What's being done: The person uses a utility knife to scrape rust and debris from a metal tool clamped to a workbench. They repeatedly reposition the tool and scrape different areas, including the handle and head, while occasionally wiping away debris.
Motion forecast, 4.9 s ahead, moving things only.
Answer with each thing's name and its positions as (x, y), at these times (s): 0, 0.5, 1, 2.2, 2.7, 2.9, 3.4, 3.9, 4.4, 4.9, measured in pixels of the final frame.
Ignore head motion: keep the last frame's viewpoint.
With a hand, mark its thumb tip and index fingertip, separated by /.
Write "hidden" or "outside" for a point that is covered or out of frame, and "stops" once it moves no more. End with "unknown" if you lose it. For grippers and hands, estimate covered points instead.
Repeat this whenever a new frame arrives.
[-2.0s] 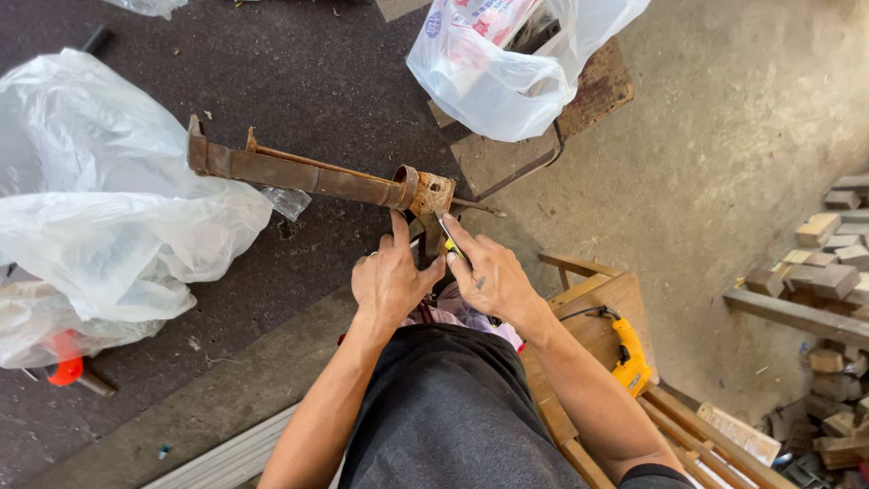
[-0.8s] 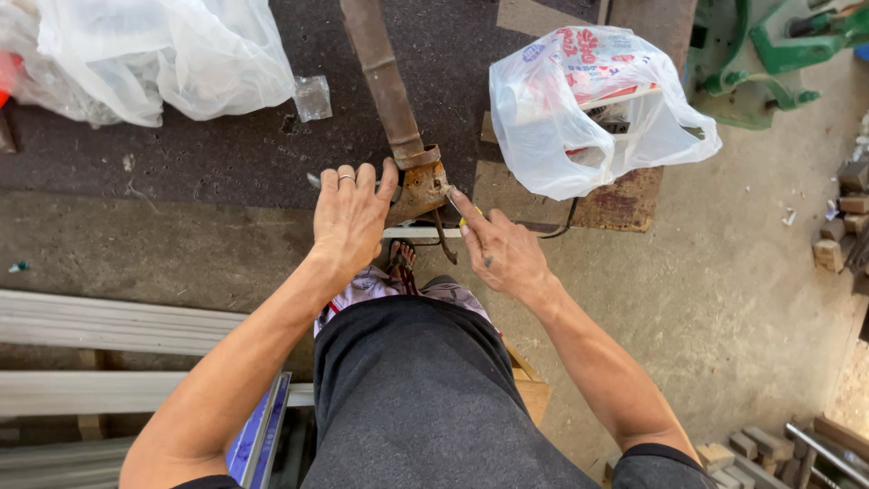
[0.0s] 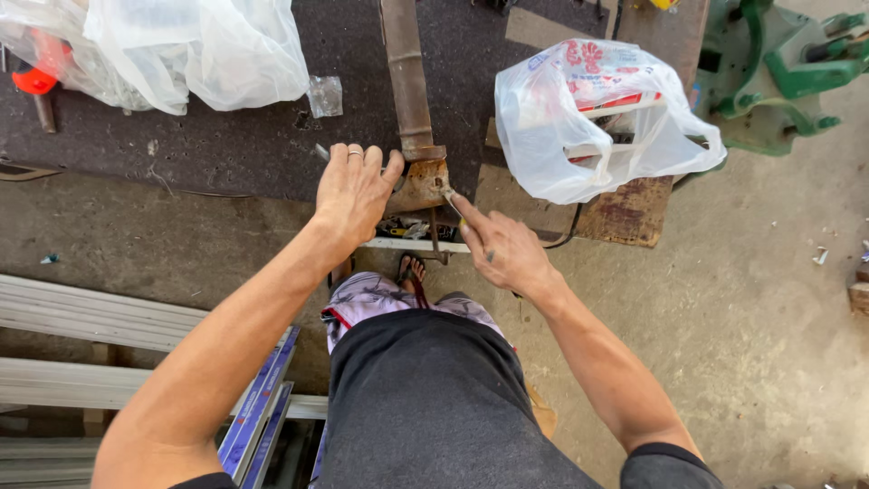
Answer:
rusty metal caulking gun: (417, 141) (419, 135) (418, 136) (415, 133) (415, 133) (414, 133) (413, 130) (407, 127) (407, 126) (413, 121)
yellow and black utility knife: (467, 224) (466, 217) (465, 217) (463, 198) (463, 196) (465, 209) (467, 210) (458, 199) (477, 186) (459, 176)
left hand: (361, 214)/(393, 147) (362, 205)/(394, 146) (360, 202)/(389, 147) (358, 200)/(389, 144) (360, 200)/(393, 140) (358, 198)/(390, 142) (352, 199)/(388, 143) (355, 204)/(389, 138) (346, 163)/(390, 134) (350, 131)/(393, 117)
right hand: (462, 223)/(451, 185) (463, 215)/(454, 180) (465, 218)/(458, 184) (456, 203)/(449, 167) (462, 200)/(455, 165) (458, 209)/(447, 171) (464, 214)/(451, 175) (452, 199)/(440, 159) (470, 191)/(484, 136) (459, 180)/(440, 146)

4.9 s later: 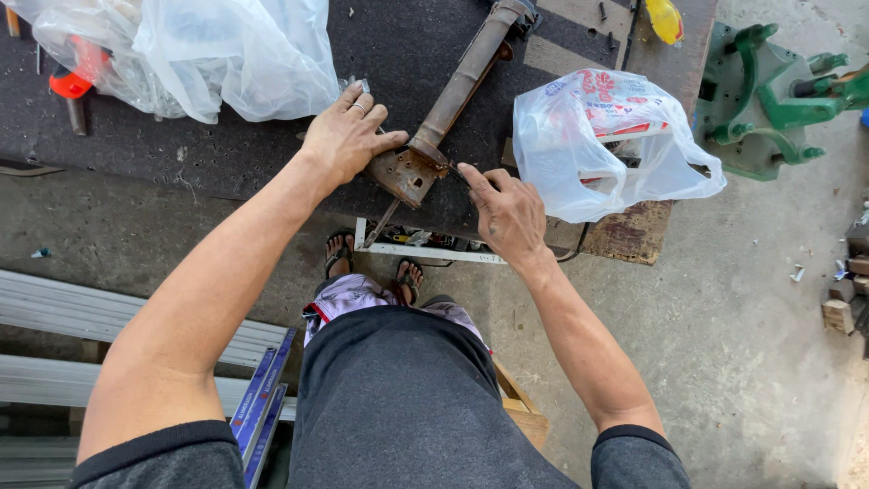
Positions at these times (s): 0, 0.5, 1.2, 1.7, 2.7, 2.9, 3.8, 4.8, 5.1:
yellow and black utility knife: (475, 192) (476, 197) (473, 188) (479, 194) (465, 203) (463, 212) (484, 179) stops
left hand: (369, 143)/(411, 131) (371, 145)/(413, 132) (369, 154)/(414, 136) (372, 151)/(416, 135) (368, 188)/(412, 149) (370, 189)/(415, 148) (362, 192)/(410, 149) (364, 196)/(412, 147) (363, 203)/(410, 148)
right hand: (475, 195)/(460, 163) (484, 203)/(464, 177) (484, 191)/(460, 166) (490, 198)/(467, 173) (464, 222)/(460, 186) (460, 223)/(461, 190) (468, 190)/(493, 160) (465, 187)/(465, 187) (455, 172)/(456, 173)

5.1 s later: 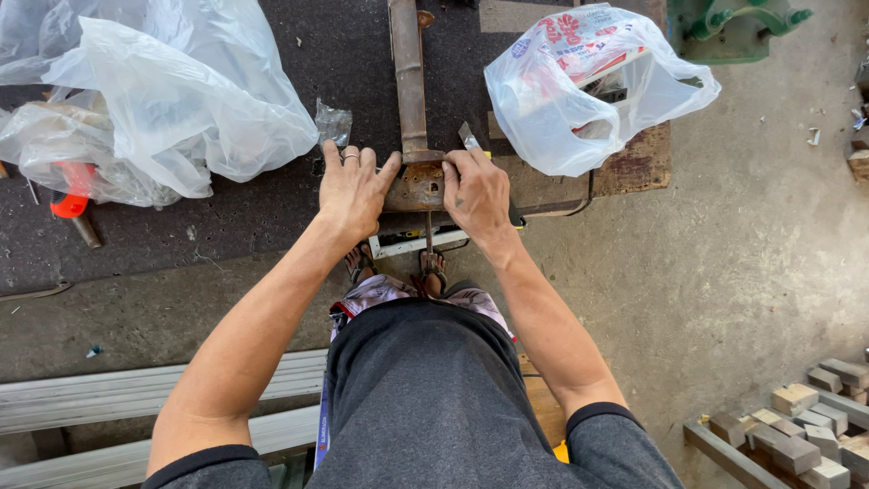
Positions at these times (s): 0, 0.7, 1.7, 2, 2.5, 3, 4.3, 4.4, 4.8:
yellow and black utility knife: (487, 160) (487, 160) (487, 160) (487, 160) (487, 160) (482, 171) (483, 230) (476, 217) (478, 225)
left hand: (369, 219)/(396, 151) (366, 217)/(395, 151) (372, 215)/(397, 149) (372, 215)/(400, 151) (372, 218)/(396, 149) (360, 224)/(384, 152) (390, 216)/(380, 159) (392, 215)/(382, 159) (394, 213)/(369, 152)
right hand: (447, 162)/(449, 162) (433, 173)/(453, 156) (436, 190)/(444, 191) (488, 176)/(491, 184) (441, 213)/(433, 195) (483, 204)/(494, 164) (474, 213)/(462, 203) stops

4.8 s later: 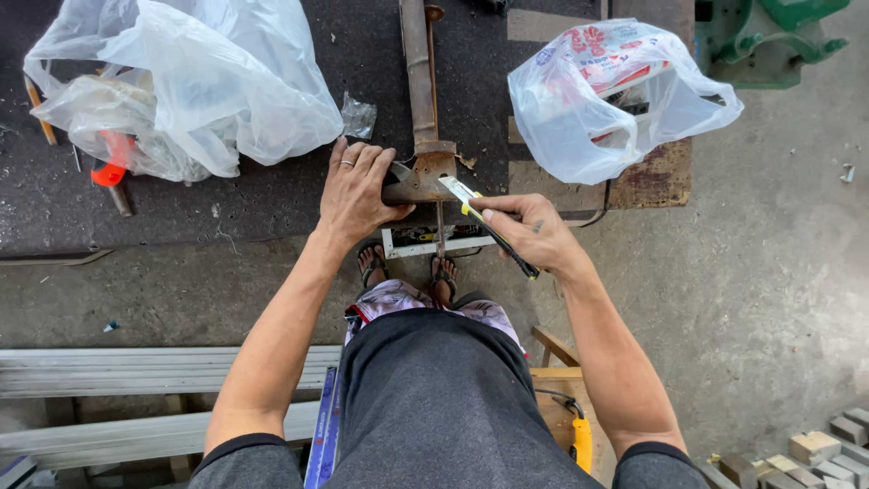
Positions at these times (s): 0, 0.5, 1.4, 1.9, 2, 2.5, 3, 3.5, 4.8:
rusty metal caulking gun: (426, 133) (431, 135) (437, 124) (444, 121) (445, 123) (443, 117) (442, 118) (443, 121) (423, 129)
yellow and black utility knife: (490, 224) (500, 211) (488, 237) (479, 200) (480, 196) (485, 192) (471, 189) (465, 191) (442, 220)
left hand: (410, 210)/(391, 148) (404, 213)/(399, 144) (418, 166)/(355, 106) (443, 157)/(423, 97) (440, 157)/(422, 95) (448, 158)/(433, 98) (452, 160)/(435, 95) (452, 161)/(437, 95) (375, 143)/(360, 88)
right hand: (486, 211)/(474, 203) (505, 224)/(501, 173) (494, 246)/(495, 201) (483, 214)/(479, 176) (485, 211)/(481, 173) (507, 205)/(496, 165) (495, 198)/(482, 163) (492, 202)/(485, 163) (443, 229)/(441, 187)

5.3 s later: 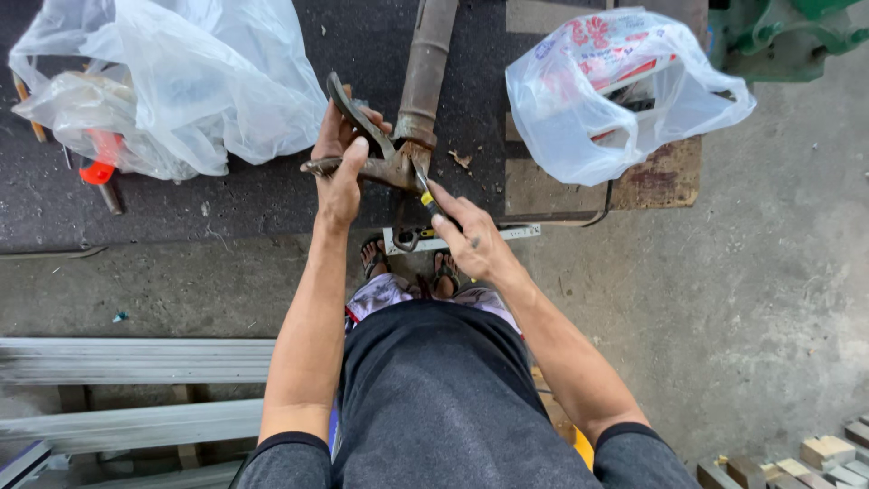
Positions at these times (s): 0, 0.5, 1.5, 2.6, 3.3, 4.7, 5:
rusty metal caulking gun: (415, 125) (415, 122) (413, 123) (414, 123) (414, 122) (398, 140) (397, 154)
left hand: (362, 142)/(347, 89) (360, 145)/(343, 88) (353, 146)/(339, 91) (355, 145)/(340, 91) (358, 147)/(342, 93) (406, 214)/(344, 175) (410, 233)/(359, 202)
right hand: (441, 214)/(437, 172) (439, 211)/(432, 171) (435, 208)/(429, 168) (436, 205)/(429, 164) (446, 207)/(435, 170) (438, 225)/(432, 187) (434, 232)/(435, 201)

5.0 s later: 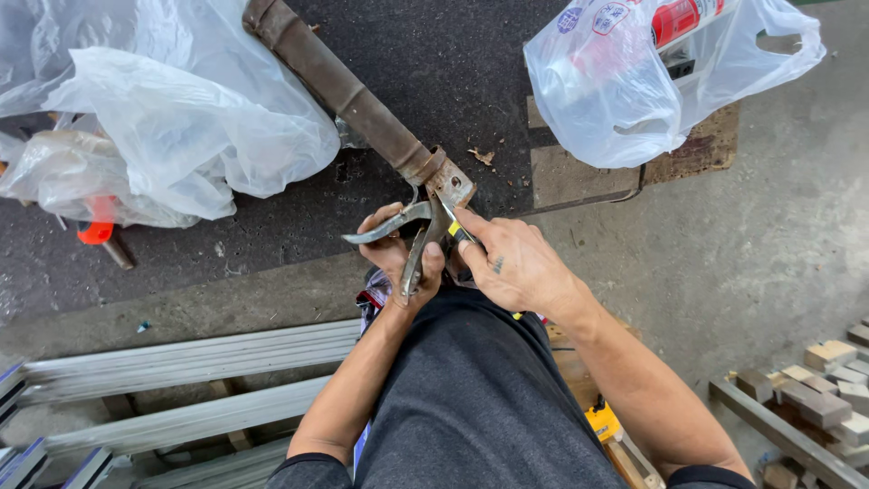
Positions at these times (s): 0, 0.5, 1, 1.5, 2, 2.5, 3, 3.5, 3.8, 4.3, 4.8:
rusty metal caulking gun: (410, 158) (414, 160) (414, 161) (415, 160) (413, 160) (415, 157) (413, 153) (407, 150) (404, 148) (403, 146) (398, 145)
yellow and black utility knife: (460, 235) (454, 236) (453, 235) (449, 239) (506, 246) (493, 199) (485, 182) (474, 180) (474, 186) (464, 195) (478, 200)
left hand: (436, 241)/(376, 214) (446, 254)/(384, 221) (450, 257)/(385, 224) (449, 257)/(379, 221) (448, 255)/(374, 220) (447, 255)/(378, 218) (399, 234)/(351, 188) (384, 229)/(347, 184) (379, 224)/(346, 184) stops
right hand: (465, 244)/(459, 207) (456, 245)/(451, 209) (453, 241)/(449, 204) (447, 244)/(450, 211) (493, 207)/(483, 196) (507, 216)/(484, 187) (493, 203)/(458, 183) (486, 202)/(454, 181) (486, 206)/(456, 185) (476, 214)/(453, 179) (483, 213)/(461, 180)

